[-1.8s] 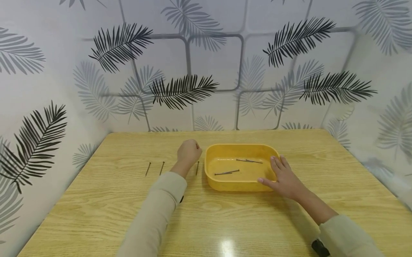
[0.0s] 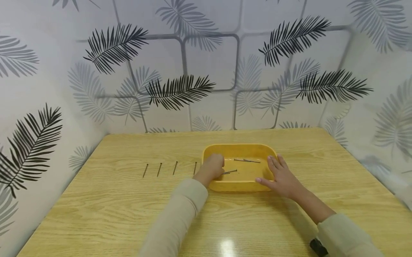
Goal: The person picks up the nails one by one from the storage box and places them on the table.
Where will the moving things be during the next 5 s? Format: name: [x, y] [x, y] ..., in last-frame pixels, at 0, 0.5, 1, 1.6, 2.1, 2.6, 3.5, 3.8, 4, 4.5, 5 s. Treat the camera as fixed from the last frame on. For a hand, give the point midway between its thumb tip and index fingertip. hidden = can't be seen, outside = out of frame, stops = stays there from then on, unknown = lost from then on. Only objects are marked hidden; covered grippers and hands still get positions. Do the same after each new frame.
dark metal nail: [229, 172] [229, 172] [229, 172] [230, 173] [229, 173] [229, 174] [228, 169] [228, 166] [229, 164] [227, 157] [223, 151]
left hand: [222, 166] [221, 169] [222, 168] [222, 168] [222, 169] [221, 170] [221, 167] [221, 166] [221, 166] [220, 160] [216, 159]

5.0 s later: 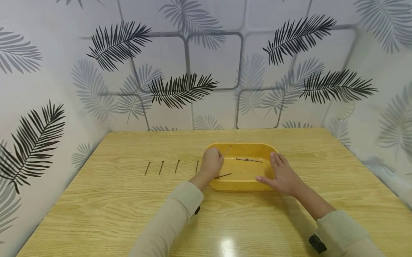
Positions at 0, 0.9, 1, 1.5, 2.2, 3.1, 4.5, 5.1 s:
dark metal nail: [226, 151] [218, 147] [216, 146] [210, 147] [198, 152] [185, 158] [172, 160] [164, 161]
left hand: [219, 158] [215, 152] [214, 152] [208, 154] [197, 157] [186, 162] [173, 164] [167, 166]

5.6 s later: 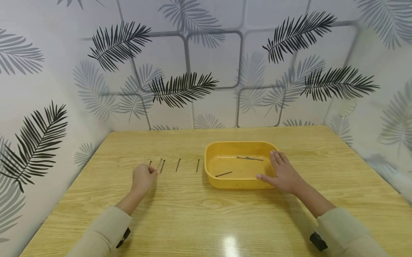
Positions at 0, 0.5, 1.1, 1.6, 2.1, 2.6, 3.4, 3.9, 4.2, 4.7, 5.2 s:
dark metal nail: [159, 165] [152, 170] [147, 178] [142, 184] [142, 187] stops
left hand: [161, 169] [155, 175] [146, 183] [142, 187] [142, 189] [142, 190] [143, 189] [149, 184] [156, 175] [165, 169] [172, 165]

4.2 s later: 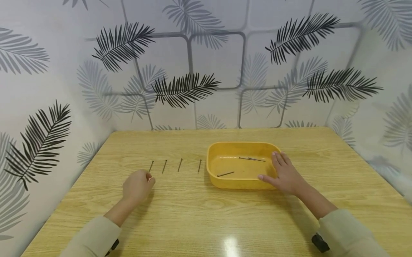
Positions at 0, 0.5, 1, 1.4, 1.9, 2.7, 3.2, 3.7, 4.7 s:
left hand: [158, 175] [167, 168] [174, 165] [182, 162] [189, 161] [201, 159] [215, 159] [225, 161] [225, 165]

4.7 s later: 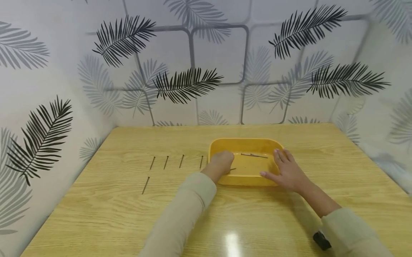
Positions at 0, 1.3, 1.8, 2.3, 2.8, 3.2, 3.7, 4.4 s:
dark metal nail: [230, 170] [232, 171] [233, 168] [233, 167] [233, 164] [230, 163] [230, 158] [223, 150]
left hand: [227, 162] [228, 165] [228, 162] [230, 165] [229, 161] [228, 159] [231, 154] [225, 145]

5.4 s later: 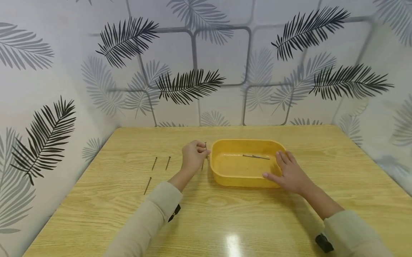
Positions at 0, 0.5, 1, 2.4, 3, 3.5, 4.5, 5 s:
dark metal nail: [207, 151] [198, 157] [191, 162] [170, 173] [162, 180] [159, 184] stops
left hand: [209, 147] [201, 153] [195, 158] [176, 167] [167, 175] stops

